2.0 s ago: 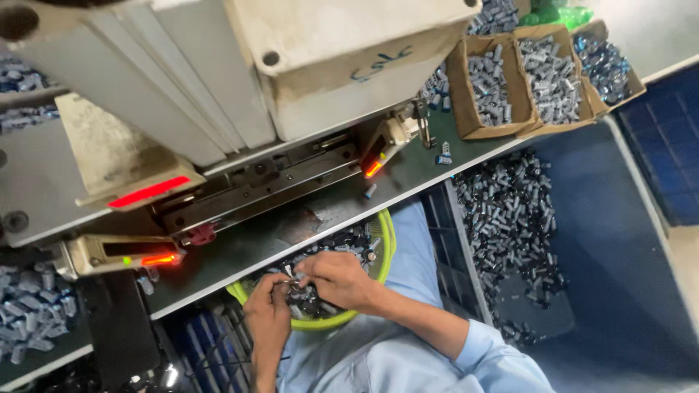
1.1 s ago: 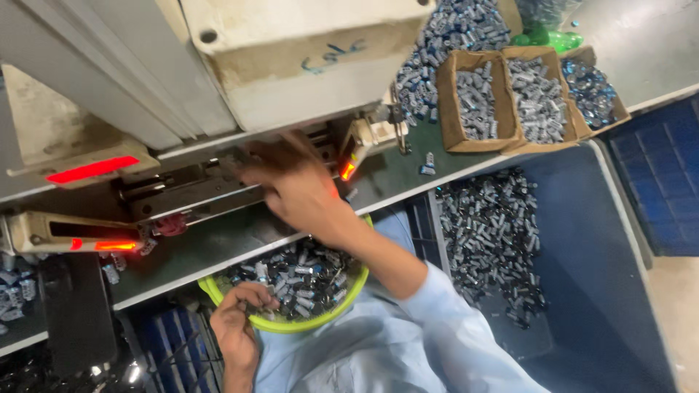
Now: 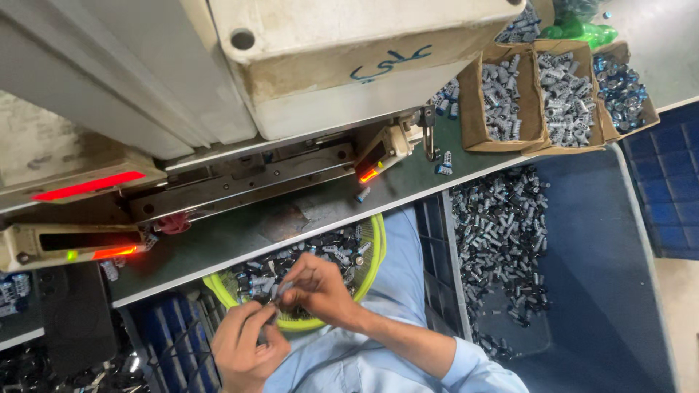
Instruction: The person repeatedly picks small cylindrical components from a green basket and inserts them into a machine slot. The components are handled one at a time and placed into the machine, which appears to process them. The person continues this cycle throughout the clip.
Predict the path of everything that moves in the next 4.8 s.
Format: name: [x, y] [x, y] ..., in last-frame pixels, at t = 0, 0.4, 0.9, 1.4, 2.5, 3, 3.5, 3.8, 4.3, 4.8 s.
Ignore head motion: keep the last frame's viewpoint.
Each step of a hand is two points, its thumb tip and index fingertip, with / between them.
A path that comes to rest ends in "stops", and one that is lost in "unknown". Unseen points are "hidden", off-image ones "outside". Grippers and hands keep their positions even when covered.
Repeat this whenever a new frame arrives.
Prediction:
small grey cylindrical component: [283, 289] [259, 206] [236, 150] hidden hidden hidden hidden hidden hidden hidden
small grey cylindrical component: hidden hidden hidden [289, 296] [294, 294] [294, 246] [247, 147] [249, 155] [249, 155] hidden
small grey cylindrical component: hidden hidden hidden hidden hidden hidden hidden hidden [310, 294] [318, 264]
left hand: [261, 324]/[260, 313] [250, 332]/[259, 324] [276, 296]/[275, 280] [269, 297]/[272, 281] [286, 307]/[286, 300] [268, 302]/[266, 294] [260, 315]/[280, 317] [266, 311]/[278, 312] [299, 301]/[290, 292] [265, 353]/[261, 343]
right hand: [284, 291]/[289, 276] [280, 197]/[281, 190] [274, 174]/[244, 151] [289, 304]/[279, 282] [299, 297]/[306, 282] [300, 244]/[317, 235] [267, 159]/[254, 149] [294, 220]/[279, 218] [313, 291]/[308, 285] [312, 269]/[327, 255]

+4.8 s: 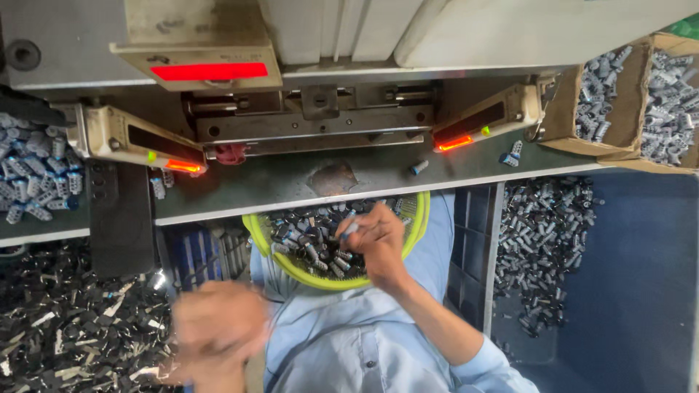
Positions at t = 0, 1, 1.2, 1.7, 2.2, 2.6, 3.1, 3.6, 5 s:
small grey cylindrical component: [349, 229] [319, 99] [319, 99] [319, 99] hidden hidden hidden hidden hidden
small grey cylindrical component: hidden hidden [317, 259] [334, 257] [363, 215] [328, 90] [318, 100] [318, 100] hidden
small grey cylindrical component: hidden hidden hidden hidden hidden hidden hidden [330, 254] [314, 104]
left hand: [290, 302]/[288, 292] [301, 269]/[309, 260] [296, 260]/[306, 249] [325, 264]/[325, 255] [318, 258]/[319, 248] [309, 271]/[326, 274] [325, 269]/[328, 269] [324, 261]/[321, 248] [309, 259]/[315, 244]
right hand: [346, 233]/[363, 222] [344, 229]/[329, 228] [328, 264]/[321, 244] [343, 255]/[347, 250] [365, 217]/[375, 207] [346, 91]/[338, 85] [349, 180]/[335, 169] [346, 258]/[337, 249] [345, 208]/[330, 198]

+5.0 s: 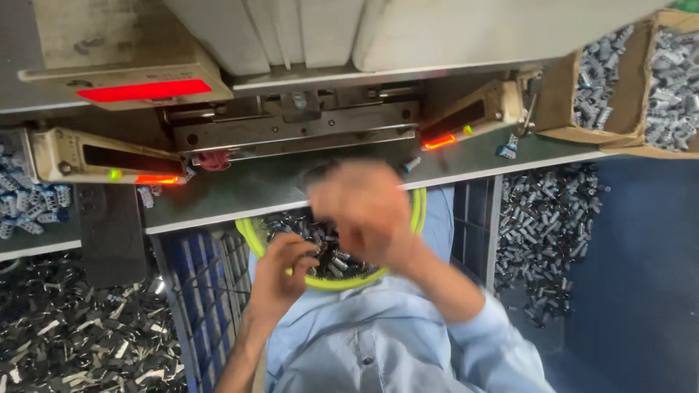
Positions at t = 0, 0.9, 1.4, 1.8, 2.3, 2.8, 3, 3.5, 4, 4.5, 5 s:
small grey cylindrical component: hidden [333, 254] [334, 249] [320, 100] [302, 93] [302, 99] [302, 99] [302, 99] hidden hidden hidden
small grey cylindrical component: hidden hidden hidden hidden hidden hidden [322, 260] [338, 242] [340, 176] [299, 87] [306, 104]
left hand: [306, 259]/[311, 244] [325, 262]/[320, 252] [314, 268]/[325, 261] [319, 256]/[321, 247] [315, 264]/[326, 267] [311, 263]/[304, 274] [313, 265]/[300, 266] [318, 263]/[324, 254] [297, 279]/[286, 262] [319, 263]/[326, 246] [316, 259]/[312, 241]
right hand: [335, 209]/[318, 200] [343, 249]/[350, 242] [337, 251]/[348, 236] [342, 127]/[338, 117] [330, 109]/[312, 92] [331, 228]/[319, 209] [333, 262]/[328, 247] [341, 247]/[351, 232] [342, 181]/[360, 167] [324, 103]/[309, 93] [329, 264]/[317, 241]

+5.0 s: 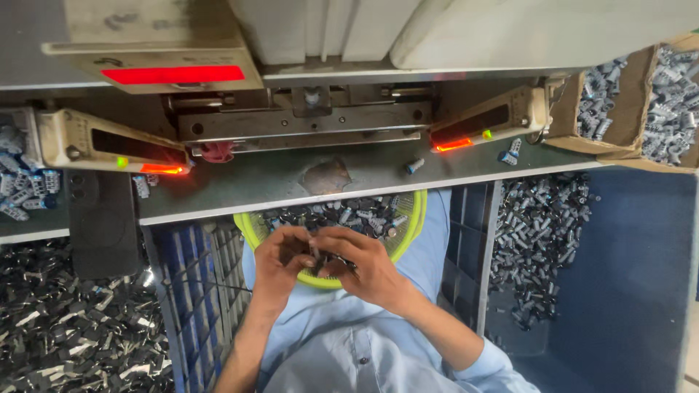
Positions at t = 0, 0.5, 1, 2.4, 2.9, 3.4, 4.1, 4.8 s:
small grey cylindrical component: [315, 250] [326, 251] [356, 179] [312, 93] hidden hidden hidden hidden
small grey cylindrical component: hidden hidden hidden [324, 242] [362, 142] [314, 80] [285, 88] hidden
left hand: [312, 256]/[308, 238] [319, 261]/[318, 247] [294, 247]/[299, 243] [313, 265]/[312, 257] [179, 283]/[248, 275] [311, 244]/[308, 236] [320, 211]/[322, 208] [314, 218]/[319, 200]
right hand: [326, 262]/[316, 239] [338, 250]/[335, 243] [359, 178]/[381, 168] [327, 252]/[337, 237] [365, 153]/[375, 148] [311, 90]/[323, 85] [343, 217]/[349, 199] [323, 221]/[330, 199]

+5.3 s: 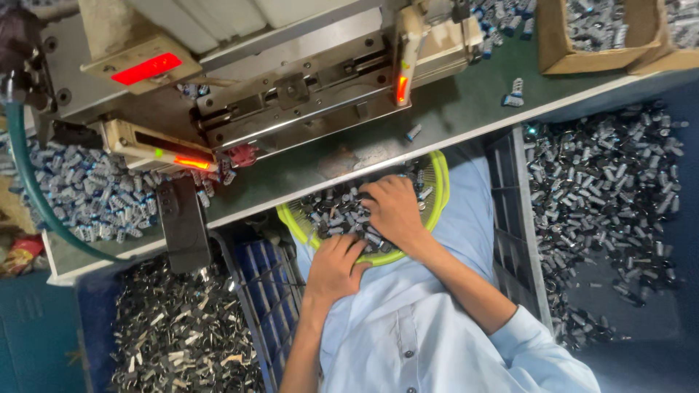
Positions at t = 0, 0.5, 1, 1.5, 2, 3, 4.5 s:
small grey cylindrical component: hidden hidden [350, 228] [352, 102] hidden hidden hidden
small grey cylindrical component: hidden hidden hidden hidden hidden [395, 167] [312, 98]
left hand: [365, 259]/[362, 241] [365, 280]/[366, 256] [350, 237]/[349, 221] [336, 232]/[350, 238] [338, 235]/[350, 241] [310, 262]/[316, 253] [360, 225]/[358, 213]
right hand: [364, 202]/[363, 190] [385, 208]/[379, 202] [369, 226]/[366, 221] [367, 112]/[356, 99] [334, 127]/[329, 122] [376, 157]/[390, 151] [394, 216]/[381, 207]

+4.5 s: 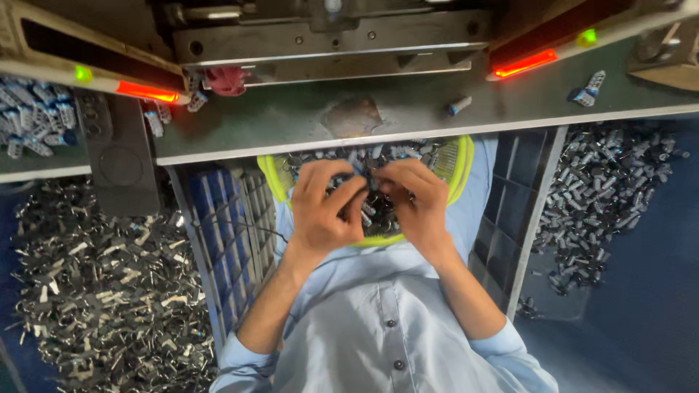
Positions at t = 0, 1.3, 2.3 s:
left hand: [355, 191]/[358, 180] [293, 222]/[322, 223] [250, 275]/[262, 253]

